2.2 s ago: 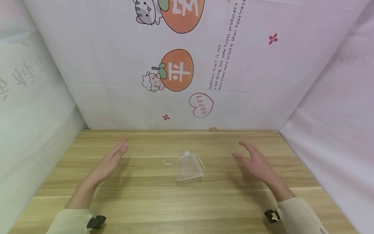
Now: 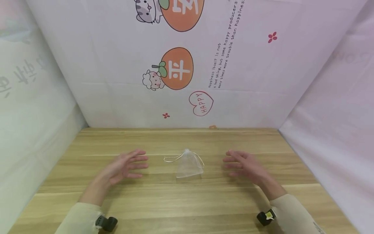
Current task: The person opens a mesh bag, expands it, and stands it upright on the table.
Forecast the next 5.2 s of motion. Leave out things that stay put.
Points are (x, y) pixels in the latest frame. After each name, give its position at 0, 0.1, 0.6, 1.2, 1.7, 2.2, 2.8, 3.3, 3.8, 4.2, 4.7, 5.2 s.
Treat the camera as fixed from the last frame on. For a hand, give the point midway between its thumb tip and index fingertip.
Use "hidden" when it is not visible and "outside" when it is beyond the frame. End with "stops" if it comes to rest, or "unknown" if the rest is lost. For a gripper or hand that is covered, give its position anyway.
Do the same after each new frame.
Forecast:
translucent white drawstring mesh bag: (189, 165) (189, 165) (189, 165) (189, 165) (189, 165) (187, 164) (186, 162) (187, 159) (186, 158) stops
left hand: (146, 152) (148, 153) (162, 156) (173, 156) (179, 157) (181, 157) (183, 156) (184, 151) (183, 148) stops
right hand: (232, 154) (230, 154) (222, 156) (211, 159) (203, 158) (199, 160) (196, 158) (198, 153) (196, 152) (195, 153) stops

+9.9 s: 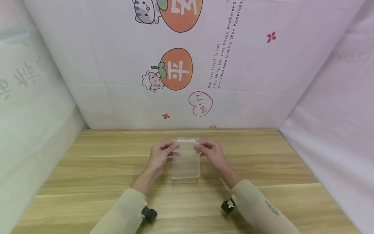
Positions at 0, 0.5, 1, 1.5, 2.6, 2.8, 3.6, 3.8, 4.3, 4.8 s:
left hand: (181, 144) (179, 142) (178, 141) (180, 143) (181, 143) (181, 143) (179, 143) (177, 136) (190, 146) (188, 150)
right hand: (198, 145) (198, 144) (200, 143) (197, 136) (191, 141) (192, 144) (193, 146) (194, 147) (194, 148) (193, 150)

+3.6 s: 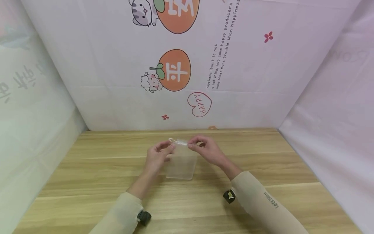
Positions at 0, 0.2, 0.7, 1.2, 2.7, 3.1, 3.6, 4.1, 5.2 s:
translucent white drawstring mesh bag: (182, 161) (183, 161) (183, 164) (185, 166) (183, 170) (185, 171) (183, 169) (186, 169) (181, 171)
left hand: (178, 143) (176, 136) (188, 146) (187, 151) (182, 151) (183, 155) (181, 154) (182, 158) (179, 154)
right hand: (192, 146) (192, 147) (192, 149) (191, 150) (194, 152) (192, 154) (194, 154) stops

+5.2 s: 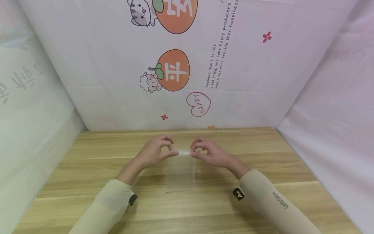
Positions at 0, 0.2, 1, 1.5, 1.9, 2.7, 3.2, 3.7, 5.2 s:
translucent white drawstring mesh bag: (181, 171) (181, 171) (184, 166) (184, 165) (182, 165) (183, 160) (182, 158) (183, 158) (186, 151)
left hand: (178, 154) (178, 154) (180, 148) (179, 145) (178, 144) (178, 140) (177, 137) (177, 137) (184, 153)
right hand: (195, 155) (195, 155) (193, 146) (194, 144) (195, 143) (195, 143) (193, 149) (193, 154) (196, 146)

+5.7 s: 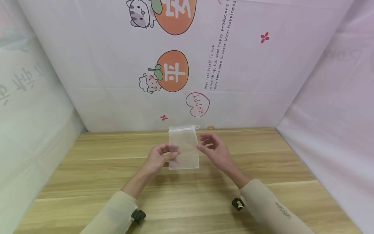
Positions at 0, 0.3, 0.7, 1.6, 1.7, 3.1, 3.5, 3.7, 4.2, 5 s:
translucent white drawstring mesh bag: (184, 148) (182, 147) (182, 148) (185, 153) (184, 157) (182, 162) (180, 161) (180, 161) (181, 160) (181, 164)
left hand: (182, 152) (181, 151) (180, 152) (177, 151) (172, 146) (181, 148) (180, 148) (179, 147) stops
right hand: (202, 141) (202, 146) (196, 157) (198, 155) (199, 153) (194, 149) (196, 143) (196, 143) (194, 144) (192, 147)

